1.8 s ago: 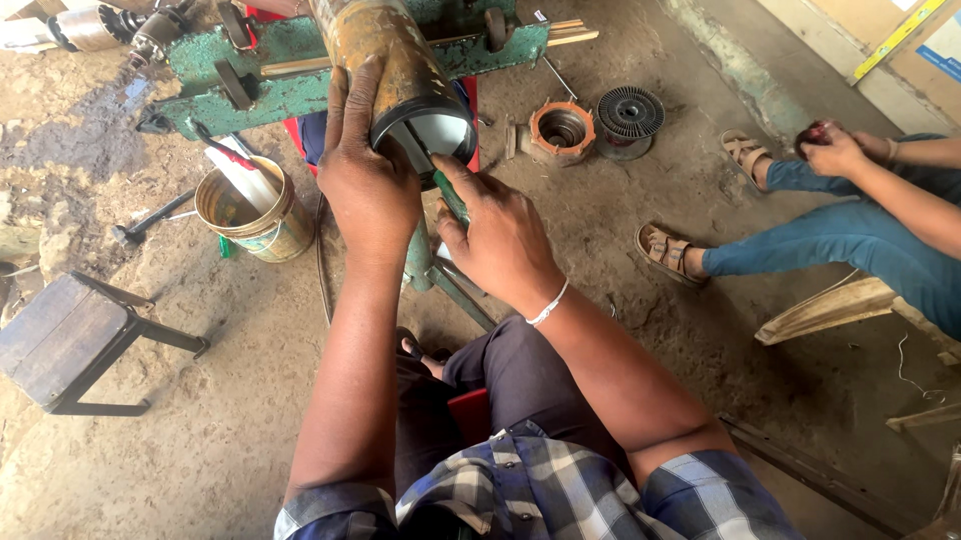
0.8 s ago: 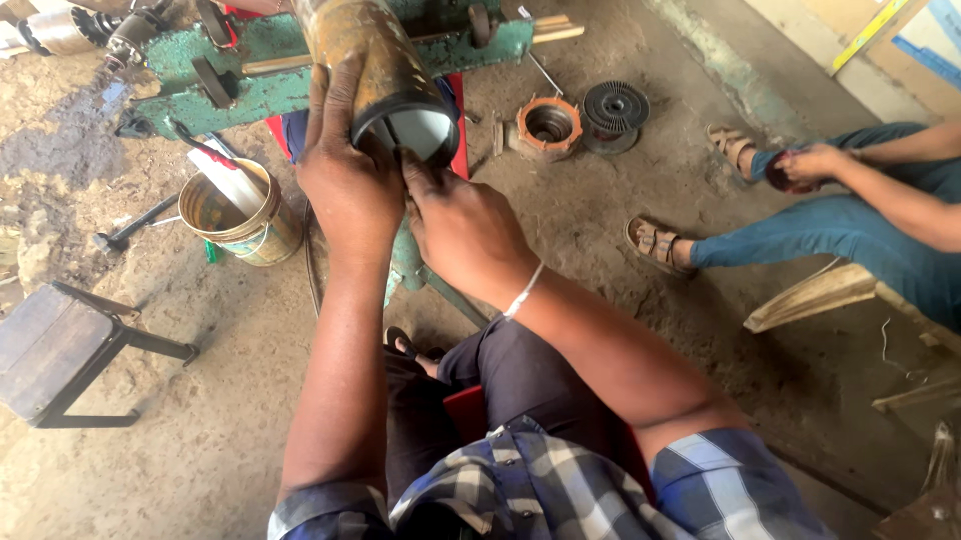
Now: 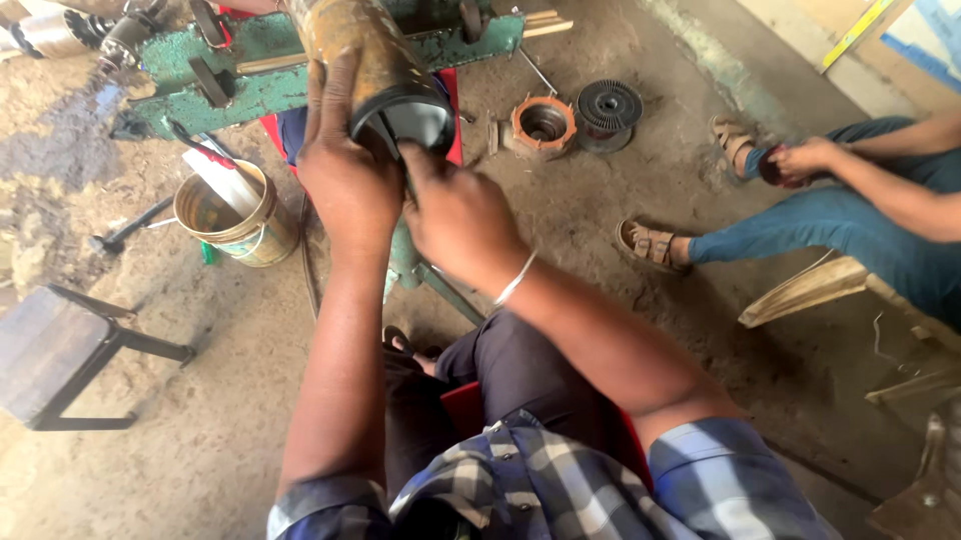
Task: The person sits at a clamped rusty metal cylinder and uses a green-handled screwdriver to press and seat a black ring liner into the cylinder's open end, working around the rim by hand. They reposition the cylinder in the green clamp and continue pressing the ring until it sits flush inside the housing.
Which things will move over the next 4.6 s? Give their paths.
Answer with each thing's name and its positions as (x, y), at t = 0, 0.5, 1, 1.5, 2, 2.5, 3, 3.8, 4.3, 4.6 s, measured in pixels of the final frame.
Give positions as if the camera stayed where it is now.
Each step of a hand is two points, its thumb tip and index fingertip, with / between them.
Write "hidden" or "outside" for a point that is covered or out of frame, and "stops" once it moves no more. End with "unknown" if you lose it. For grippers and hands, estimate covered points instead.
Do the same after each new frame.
green-handled screwdriver: (396, 147) (438, 171) (427, 161) (426, 159) (424, 162) (423, 160) (421, 157) (409, 149) (438, 157) (438, 161)
right hand: (410, 184)/(408, 136) (445, 212)/(447, 160) (429, 198)/(430, 148) (431, 195)/(431, 145) (428, 200)/(429, 149) (427, 195)/(428, 146) (429, 190)/(428, 141) (417, 184)/(414, 127) (446, 197)/(441, 144) (448, 201)/(441, 143)

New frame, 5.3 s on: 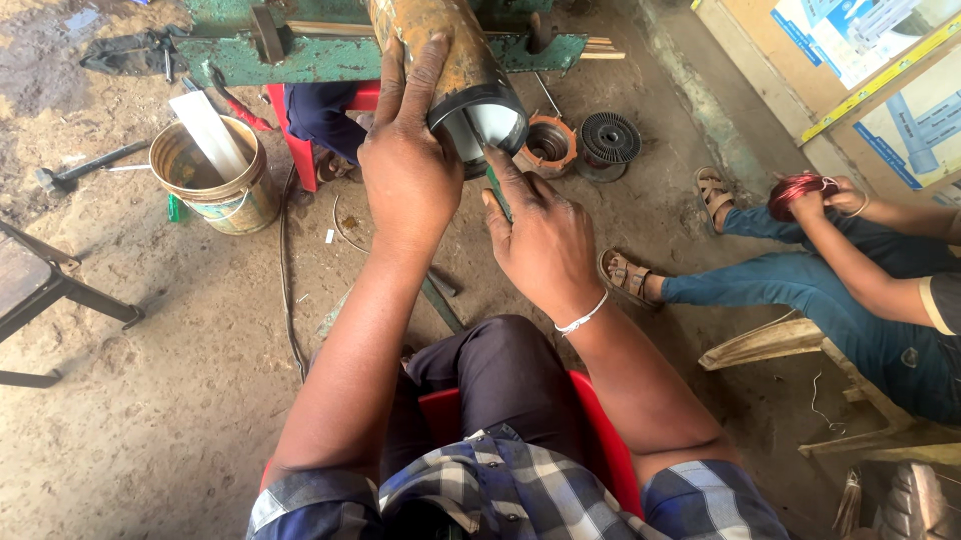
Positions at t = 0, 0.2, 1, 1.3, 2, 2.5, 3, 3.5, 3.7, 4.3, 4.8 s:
left hand: (440, 126)/(436, 37) (441, 122)/(435, 35) (419, 123)/(424, 32) (419, 121)/(427, 34) (424, 126)/(430, 35) (428, 121)/(431, 33) (432, 117)/(428, 31) (435, 116)/(427, 34) (421, 126)/(427, 39) (430, 118)/(426, 37) (431, 118)/(427, 35)
right hand: (487, 199)/(493, 142) (488, 201)/(494, 145) (476, 194)/(478, 140) (486, 195)/(488, 139) (488, 193)/(489, 138) (487, 192)/(486, 135) (483, 183)/(479, 128) (480, 187)/(480, 130) (481, 208)/(484, 153) (480, 200)/(484, 145) (484, 203)/(488, 145)

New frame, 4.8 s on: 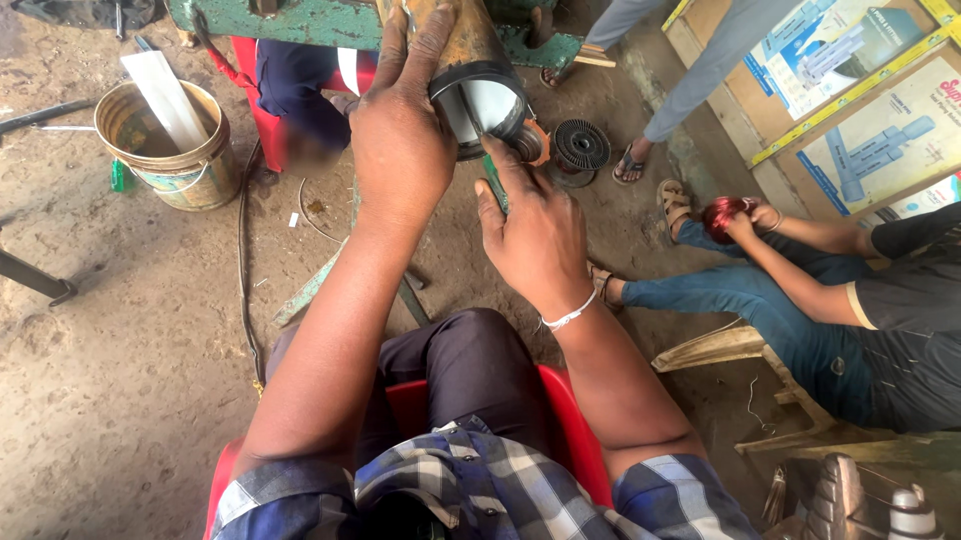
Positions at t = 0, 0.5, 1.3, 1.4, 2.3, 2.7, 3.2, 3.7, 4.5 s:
green-handled screwdriver: (483, 150) (483, 145) (496, 149) (520, 195) (499, 333) (497, 328) (485, 336) (473, 353) (480, 342)
rusty metal cylinder with black rim: (455, 37) (454, 37) (457, 47) (458, 50) (459, 3) (460, 15) outside outside outside
left hand: (433, 96)/(440, 6) (430, 97)/(440, 7) (444, 114)/(418, 22) (447, 129)/(407, 38) (482, 94)/(506, 80) (371, 112)/(386, 70) (502, 14)/(514, 6) (505, 27)/(532, 12) (466, 66)/(484, 56)
right hand: (482, 188)/(491, 129) (478, 180)/(488, 125) (491, 184)/(496, 131) (518, 231)/(528, 187) (490, 346)/(488, 327) (488, 345)/(484, 326) (479, 354)/(471, 337) (468, 368)/(462, 353) (479, 362)/(471, 345)

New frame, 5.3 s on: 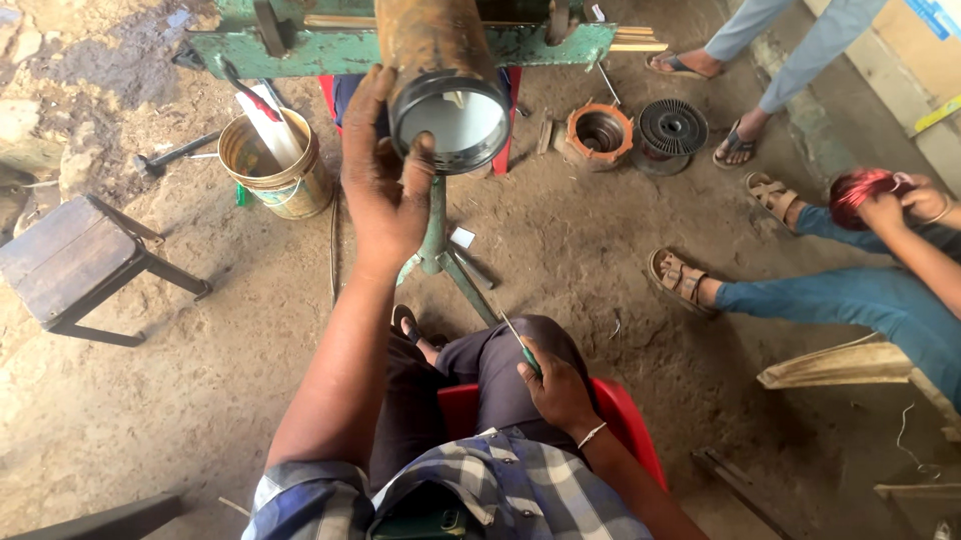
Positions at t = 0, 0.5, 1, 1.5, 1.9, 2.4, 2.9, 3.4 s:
green-handled screwdriver: (524, 348) (517, 354) (529, 320) (478, 147) (480, 135) (480, 144) stops
rusty metal cylinder with black rim: (434, 42) (428, 51) (432, 47) (449, 51) stops
left hand: (428, 137)/(382, 81) (416, 144)/(365, 89) (364, 127)/(358, 55) outside/(492, 37) outside/(496, 36) outside/(498, 34) outside/(499, 32) outside/(493, 28)
right hand: (520, 366)/(524, 337) (514, 371)/(518, 344) (524, 343)/(524, 301) (482, 176)/(481, 131) (488, 168)/(482, 126) (488, 174)/(480, 129) (487, 174)/(480, 133) (477, 172)/(471, 127)

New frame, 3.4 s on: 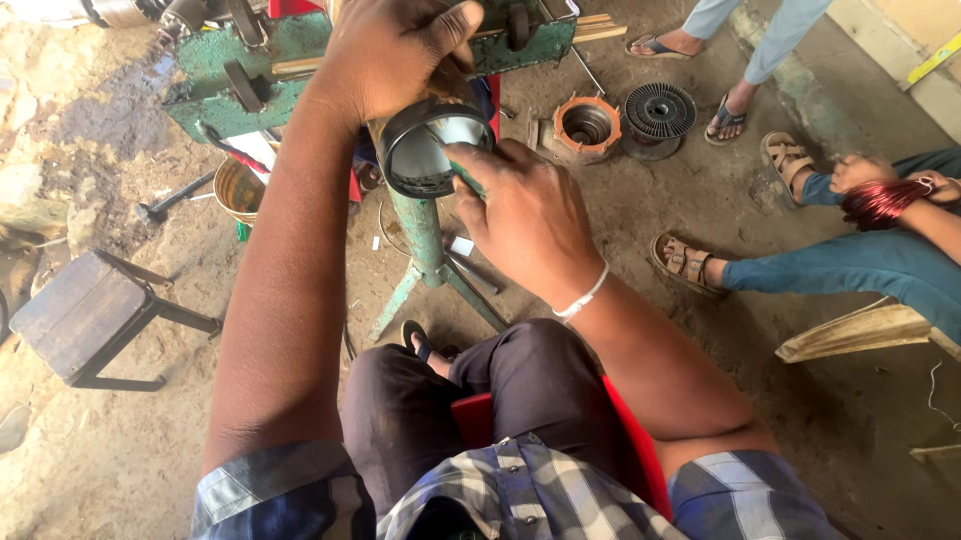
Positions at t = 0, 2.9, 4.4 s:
green-handled screwdriver: (453, 162) (494, 193) hidden
rusty metal cylinder with black rim: (417, 75) (445, 60) hidden
left hand: (475, 9)/(460, 46) (494, 46)/(505, 9) unknown
right hand: (460, 187)/(449, 144) (502, 223)/(510, 181) (459, 160)/(459, 120)

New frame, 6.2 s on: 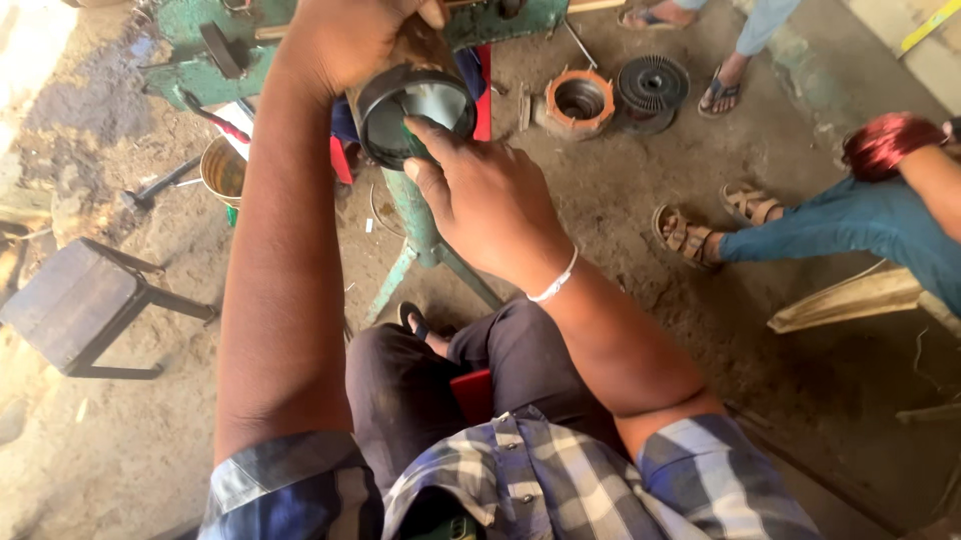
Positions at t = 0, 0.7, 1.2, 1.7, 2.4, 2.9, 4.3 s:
green-handled screwdriver: (411, 138) (525, 302) (520, 292) (517, 300) (530, 158) (444, 103) (432, 100)
rusty metal cylinder with black rim: (399, 64) (406, 81) (387, 34) (417, 36) (405, 30) (414, 37) (415, 33)
right hand: (409, 159)/(407, 112) (538, 315)/(532, 296) (534, 304)/(529, 289) (543, 301)/(530, 295) (556, 176)/(594, 142) (462, 127)/(477, 103) (443, 130)/(456, 94)

